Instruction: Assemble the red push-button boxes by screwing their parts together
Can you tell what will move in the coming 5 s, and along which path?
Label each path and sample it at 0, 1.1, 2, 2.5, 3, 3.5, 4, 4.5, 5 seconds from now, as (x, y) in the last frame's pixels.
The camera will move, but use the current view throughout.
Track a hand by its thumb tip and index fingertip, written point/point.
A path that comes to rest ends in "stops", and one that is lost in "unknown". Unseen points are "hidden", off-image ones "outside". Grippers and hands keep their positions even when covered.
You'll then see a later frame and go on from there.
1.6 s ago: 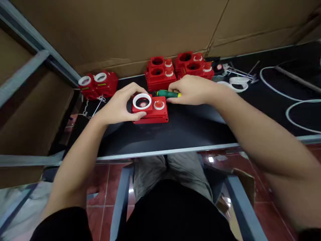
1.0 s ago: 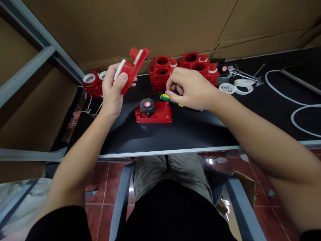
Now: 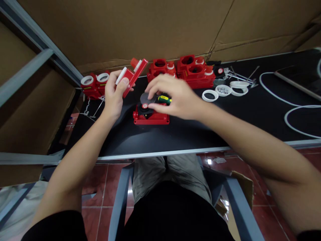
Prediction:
red box cover: (133, 76) (134, 74) (135, 76) (138, 79) (141, 82) (144, 84) (151, 91) (159, 112) (163, 116)
red box base: (152, 116) (152, 116) (152, 116) (152, 116) (152, 116) (152, 116) (152, 116) (155, 121) (146, 106)
white plastic ring: (121, 75) (121, 74) (123, 74) (126, 77) (129, 79) (131, 81) (139, 88) (152, 108) (155, 112)
black button insert with red label: (145, 108) (145, 108) (143, 109) (207, 29) (219, 69) (217, 68) (216, 66) (216, 66) hidden
right hand: (147, 107)/(151, 105) (227, 52)/(228, 54) (145, 112)/(142, 108) (211, 37)/(203, 26) (224, 71)/(220, 69) (222, 69)/(217, 64) (174, 85)/(178, 90) (162, 121)/(156, 105) (167, 127)/(157, 111)

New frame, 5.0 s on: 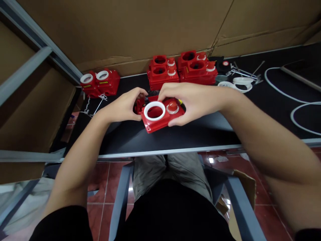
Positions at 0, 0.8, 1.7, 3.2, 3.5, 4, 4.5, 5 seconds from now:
red box cover: (163, 115) (159, 121) (156, 121) (159, 123) stops
red box base: (145, 105) (148, 98) (147, 96) stops
white plastic ring: (154, 111) (153, 116) (150, 116) (153, 117) (152, 117) (154, 119) (154, 116) (153, 116)
left hand: (146, 120)/(147, 99) (144, 110)/(143, 101) (145, 123)/(150, 116) (147, 126)/(154, 117) (150, 126)/(152, 117) (156, 129)/(151, 119) (157, 125)/(154, 117) (158, 127)/(153, 117)
right hand: (167, 126)/(156, 110) (160, 123)/(160, 114) (157, 119)/(158, 116) (160, 111)/(164, 117) (157, 108)/(163, 114) (160, 111)/(161, 116) (165, 116)/(163, 117) (163, 112)/(162, 116)

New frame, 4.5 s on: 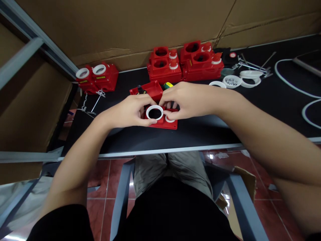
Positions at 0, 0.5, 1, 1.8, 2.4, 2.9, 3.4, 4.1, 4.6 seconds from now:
red box cover: (161, 120) (162, 119) (162, 119) (162, 118) (164, 117) (165, 117) (172, 133) (171, 116) (168, 115)
white plastic ring: (154, 113) (154, 113) (155, 113) (155, 113) (157, 111) (157, 112) (167, 132) (164, 111) (161, 110)
left hand: (157, 123)/(155, 114) (159, 124)/(154, 113) (158, 124)/(153, 113) (160, 124)/(151, 114) (160, 123)/(154, 113) (148, 122)/(157, 114) (151, 123)/(156, 116) (160, 132)/(155, 111) (161, 127)/(154, 110)
right hand: (166, 113)/(164, 114) (164, 108)/(163, 112) (162, 104)/(163, 110) (156, 100)/(159, 105) (168, 110)/(165, 109) (167, 104)/(167, 109) (158, 109)/(163, 112) (162, 123)/(166, 113) (161, 118)/(166, 111)

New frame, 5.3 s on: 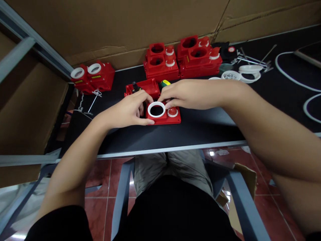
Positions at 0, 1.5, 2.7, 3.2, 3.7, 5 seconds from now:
right hand: (164, 107)/(160, 111) (163, 118)/(146, 115) (162, 119)/(158, 108) (163, 110)/(150, 113) (155, 118)/(162, 103) (161, 114)/(164, 103)

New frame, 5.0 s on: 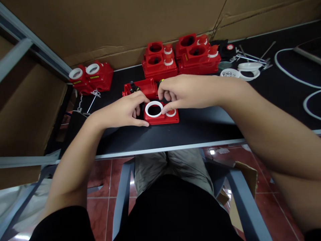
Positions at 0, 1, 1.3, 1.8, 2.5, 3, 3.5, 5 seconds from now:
red box cover: (161, 114) (160, 112) (157, 112) (160, 112) (161, 113) (123, 65) (130, 85) (124, 77)
red box base: (140, 88) (140, 88) (140, 88) (140, 88) (140, 88) (140, 88) (139, 97) (127, 87)
white plastic ring: (154, 109) (185, 69) (224, 54) (215, 78) (214, 82) stops
left hand: (153, 127)/(149, 110) (151, 127)/(148, 109) (149, 126)/(149, 110) (150, 126)/(149, 110) (150, 126)/(149, 110) (130, 97)/(129, 77) (127, 96)/(129, 79) (124, 92)/(115, 66)
right hand: (160, 114)/(163, 103) (184, 79)/(186, 67) (218, 65)/(223, 52) (208, 87)/(212, 79) (201, 71)/(206, 72) (204, 71)/(206, 75) (197, 75)/(202, 79) (194, 79)/(198, 85)

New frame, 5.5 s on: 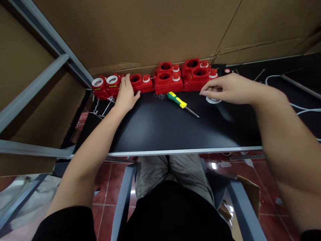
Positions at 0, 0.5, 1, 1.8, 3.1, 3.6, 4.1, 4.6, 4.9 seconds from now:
red box cover: (140, 82) (141, 75) stops
red box base: (141, 89) (141, 83) stops
small metal hammer on white string: (107, 108) (107, 108) (107, 108) (104, 119) (153, 119) (167, 115) (168, 117) (165, 117) (165, 117)
red push-button box with white ring: (100, 88) (100, 88) (100, 88) (100, 88) (106, 96) (109, 101) (114, 105) stops
red push-button box with white ring: (113, 85) (113, 85) (113, 85) (113, 85) (121, 86) stops
left hand: (138, 93)/(131, 74) (142, 101)/(143, 94) (143, 100)/(144, 88) (111, 113)/(108, 107) (148, 120)/(156, 113) (158, 117)/(160, 118) (148, 116)/(150, 118) (153, 116)/(154, 117) (157, 116)/(156, 117)
right hand: (197, 97)/(201, 98) (198, 96)/(202, 97) (199, 95)/(202, 97) (208, 86)/(208, 91) (200, 91)/(201, 96) (166, 118)/(172, 115) (179, 121)/(186, 120) (173, 121)/(176, 121) (170, 121)/(174, 120)

